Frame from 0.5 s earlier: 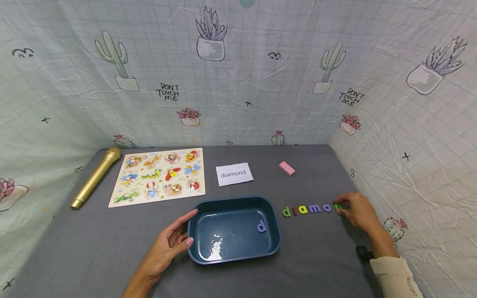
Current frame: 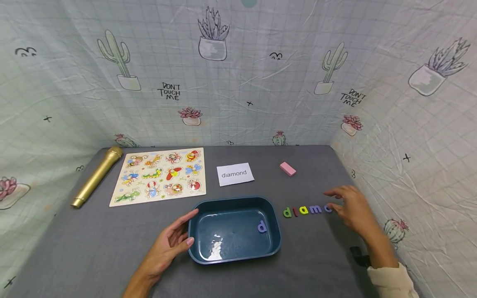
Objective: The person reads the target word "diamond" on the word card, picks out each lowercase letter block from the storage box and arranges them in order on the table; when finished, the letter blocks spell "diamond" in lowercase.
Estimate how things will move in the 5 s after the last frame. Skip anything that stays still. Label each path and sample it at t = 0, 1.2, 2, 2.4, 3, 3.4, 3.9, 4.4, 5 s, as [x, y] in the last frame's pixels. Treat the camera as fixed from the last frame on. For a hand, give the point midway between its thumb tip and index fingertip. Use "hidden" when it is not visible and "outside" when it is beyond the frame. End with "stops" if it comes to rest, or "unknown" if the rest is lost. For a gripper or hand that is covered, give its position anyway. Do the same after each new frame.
purple letter d block: [262, 227] [262, 227] [262, 227] [261, 226] [260, 226] [265, 219] [283, 208] [311, 204] [339, 202]
right hand: [326, 201] [264, 223] [256, 229] [258, 228] [257, 228] [263, 223] [281, 211] [310, 205] [338, 204]

